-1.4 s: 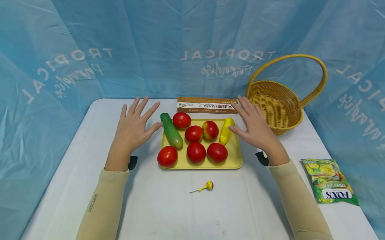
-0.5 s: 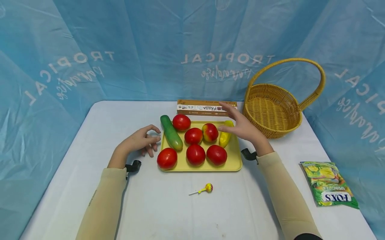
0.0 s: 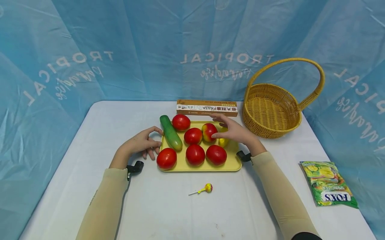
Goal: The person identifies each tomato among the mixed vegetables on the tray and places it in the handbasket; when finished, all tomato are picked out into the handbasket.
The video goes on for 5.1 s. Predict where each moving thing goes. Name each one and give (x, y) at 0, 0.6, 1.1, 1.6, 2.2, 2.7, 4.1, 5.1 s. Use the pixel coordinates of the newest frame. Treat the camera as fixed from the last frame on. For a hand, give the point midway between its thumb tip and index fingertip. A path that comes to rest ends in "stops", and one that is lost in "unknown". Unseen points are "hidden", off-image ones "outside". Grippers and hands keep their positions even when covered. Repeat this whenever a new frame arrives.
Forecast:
red and yellow tomato: (209, 133) (209, 133) (209, 133) (209, 133) (211, 128) (224, 118) (264, 110) (263, 109)
right hand: (206, 125) (203, 129) (202, 130) (202, 132) (204, 127) (218, 116) (259, 108) (258, 107)

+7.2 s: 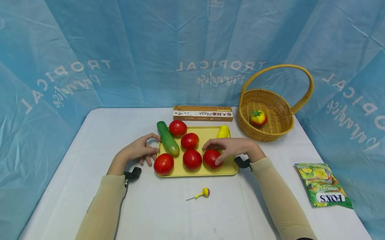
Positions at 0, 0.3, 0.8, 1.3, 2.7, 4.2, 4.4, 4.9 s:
red tomato: (212, 159) (212, 159) (212, 158) (213, 148) (227, 126) (254, 119) stops
right hand: (205, 156) (204, 158) (204, 156) (206, 146) (225, 123) (255, 111) (255, 111) (250, 110)

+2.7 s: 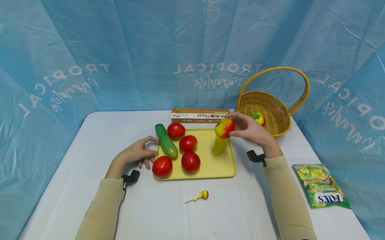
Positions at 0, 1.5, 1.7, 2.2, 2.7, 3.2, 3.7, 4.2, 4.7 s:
red tomato: (225, 128) (251, 120) stops
right hand: (223, 125) (253, 113) (253, 113) (248, 112) (227, 117) (206, 131) (195, 149) (191, 156) (187, 160)

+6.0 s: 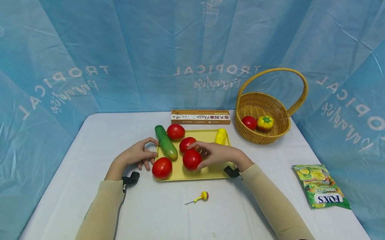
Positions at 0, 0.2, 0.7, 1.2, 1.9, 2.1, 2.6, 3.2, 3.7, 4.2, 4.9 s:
red tomato: (192, 160) (196, 153) (209, 138) (227, 123) (249, 111) (252, 110) (252, 113) (246, 112) stops
right hand: (189, 158) (193, 152) (207, 137) (224, 122) (246, 110) (250, 109) (251, 111) (252, 111) (253, 109) (238, 108) (193, 128)

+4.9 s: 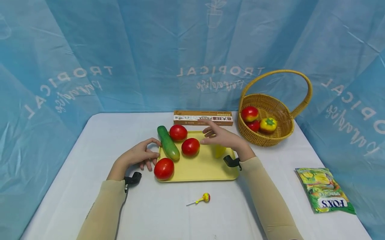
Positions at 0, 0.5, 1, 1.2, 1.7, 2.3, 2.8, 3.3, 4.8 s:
red tomato: (191, 147) (191, 147) (191, 147) (191, 147) (190, 147) (190, 147) (195, 140) (213, 125) (259, 116)
right hand: (196, 129) (190, 139) (188, 142) (188, 143) (187, 144) (187, 145) (192, 138) (212, 122) (257, 113)

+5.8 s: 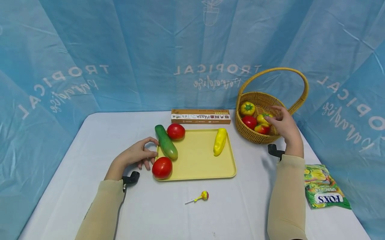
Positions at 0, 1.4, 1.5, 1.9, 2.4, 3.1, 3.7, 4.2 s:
right hand: (264, 111) (219, 108) (214, 110) (195, 117) (180, 124) (176, 128) (174, 129) (172, 130)

